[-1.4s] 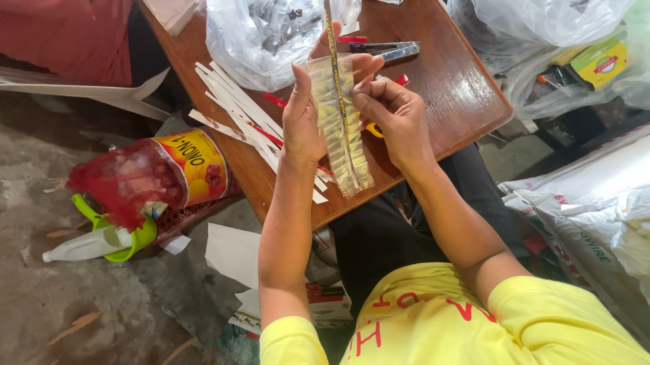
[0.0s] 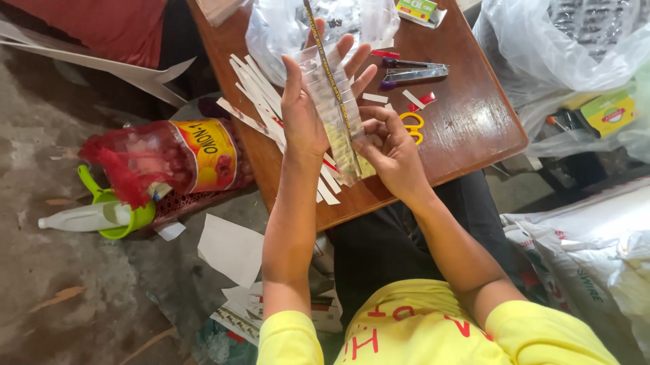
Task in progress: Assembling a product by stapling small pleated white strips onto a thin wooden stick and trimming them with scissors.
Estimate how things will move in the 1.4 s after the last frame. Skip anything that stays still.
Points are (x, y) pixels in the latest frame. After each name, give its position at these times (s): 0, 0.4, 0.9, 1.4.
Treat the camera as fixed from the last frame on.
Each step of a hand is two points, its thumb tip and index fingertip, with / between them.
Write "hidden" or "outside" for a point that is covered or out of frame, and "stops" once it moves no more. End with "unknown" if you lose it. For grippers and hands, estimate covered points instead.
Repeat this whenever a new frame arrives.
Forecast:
pleated clear plastic strip with thin yellow stick: (339, 106) (333, 98) (299, 95) (308, 94)
left hand: (286, 57)/(322, 22) (293, 59)/(315, 17) (250, 66)/(289, 33) (253, 68)/(295, 33)
right hand: (356, 141)/(359, 112) (348, 132)/(353, 106) (353, 129)/(346, 115) (366, 142)/(336, 126)

